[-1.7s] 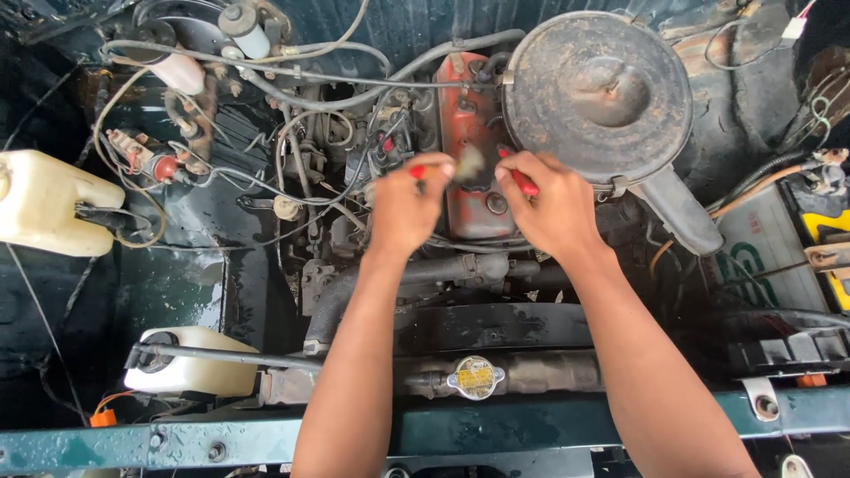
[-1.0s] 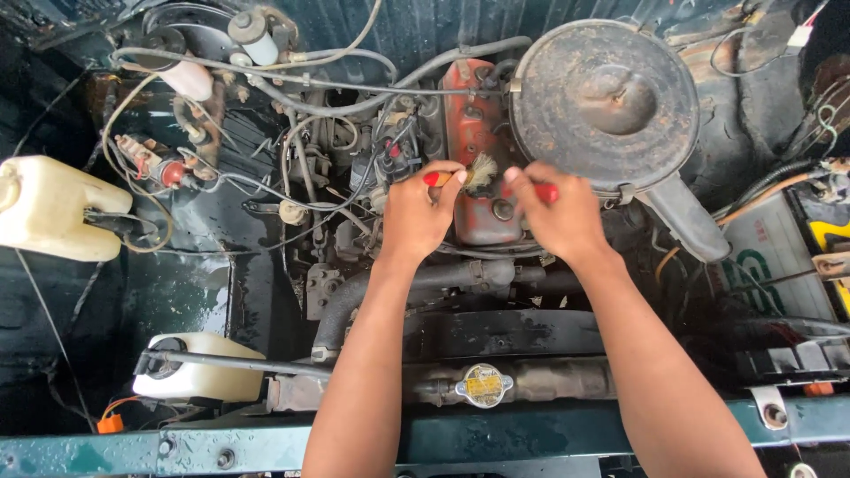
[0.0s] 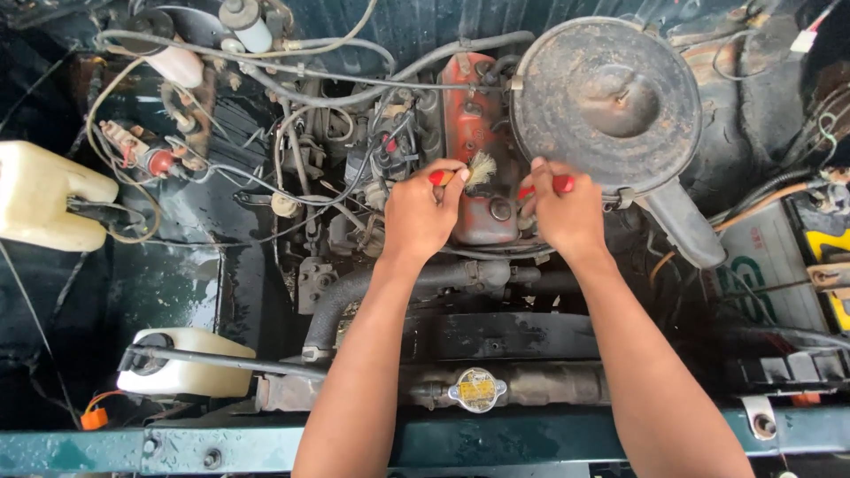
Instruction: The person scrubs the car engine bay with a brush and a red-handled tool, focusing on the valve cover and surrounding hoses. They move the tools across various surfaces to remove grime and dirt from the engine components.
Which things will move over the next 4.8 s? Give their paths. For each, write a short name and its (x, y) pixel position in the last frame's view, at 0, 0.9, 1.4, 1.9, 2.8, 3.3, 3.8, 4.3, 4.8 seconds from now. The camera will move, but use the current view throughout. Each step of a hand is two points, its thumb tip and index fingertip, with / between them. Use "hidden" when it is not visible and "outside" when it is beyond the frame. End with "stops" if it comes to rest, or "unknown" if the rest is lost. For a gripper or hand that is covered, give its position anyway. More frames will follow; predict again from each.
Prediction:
pale-bristled brush with red-tipped handle: (464, 174) (451, 166) stops
red-handled brush with dark bristles: (541, 187) (530, 187) (526, 194) (524, 210) (515, 218) (527, 219) (524, 217) (538, 218) (546, 219)
left hand: (464, 178)/(462, 177) (452, 170)/(452, 168) (456, 172)/(452, 168) (451, 169)/(448, 168) (457, 173)/(454, 168) (451, 168)/(450, 164) (460, 170)/(458, 166) (454, 169)/(454, 165) (455, 172)/(453, 171)
right hand: (536, 164)/(520, 187) (529, 181)/(517, 186) (506, 193)/(505, 201) (512, 216)/(513, 207) (507, 224)/(505, 218) (517, 217)/(513, 212) (519, 222)/(515, 218) (527, 222)/(518, 213) (535, 228)/(529, 231)

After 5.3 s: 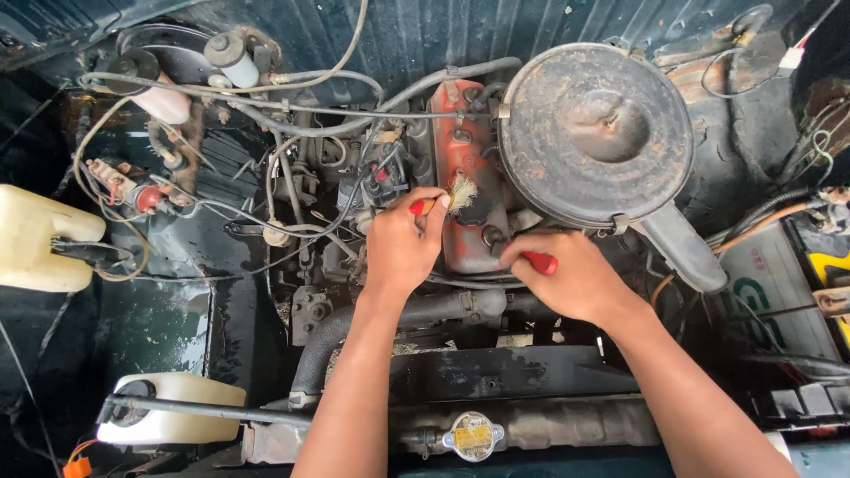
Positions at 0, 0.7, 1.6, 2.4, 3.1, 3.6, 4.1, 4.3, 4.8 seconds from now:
red-handled brush with dark bristles: (525, 256) (525, 237) (520, 238) (490, 258) (497, 259) (505, 265) (505, 248) (488, 269) (488, 276)
right hand: (518, 258)/(506, 263) (520, 246)/(503, 241) (515, 245)/(499, 235) (475, 266)/(478, 251) (474, 272)/(489, 265) (497, 262)/(504, 258) (492, 259)/(492, 254) (482, 280)/(482, 277) (481, 278)/(484, 280)

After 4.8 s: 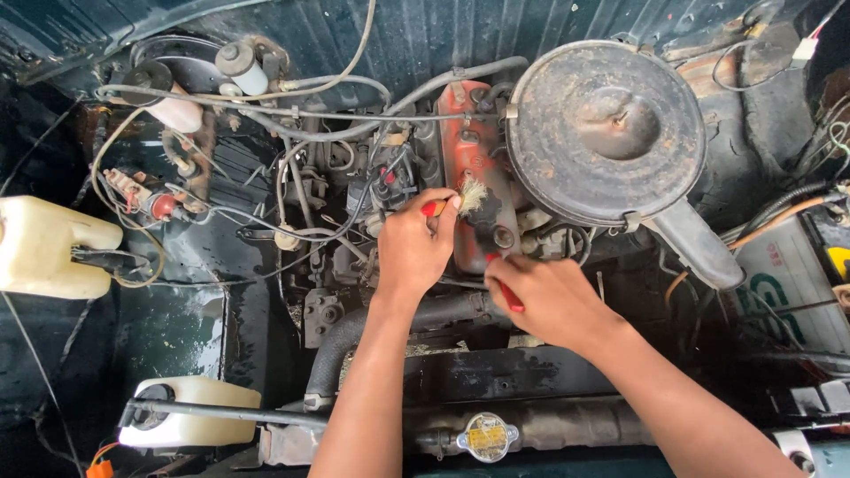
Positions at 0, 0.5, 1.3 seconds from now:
red-handled brush with dark bristles: (501, 276) (488, 276) (497, 259)

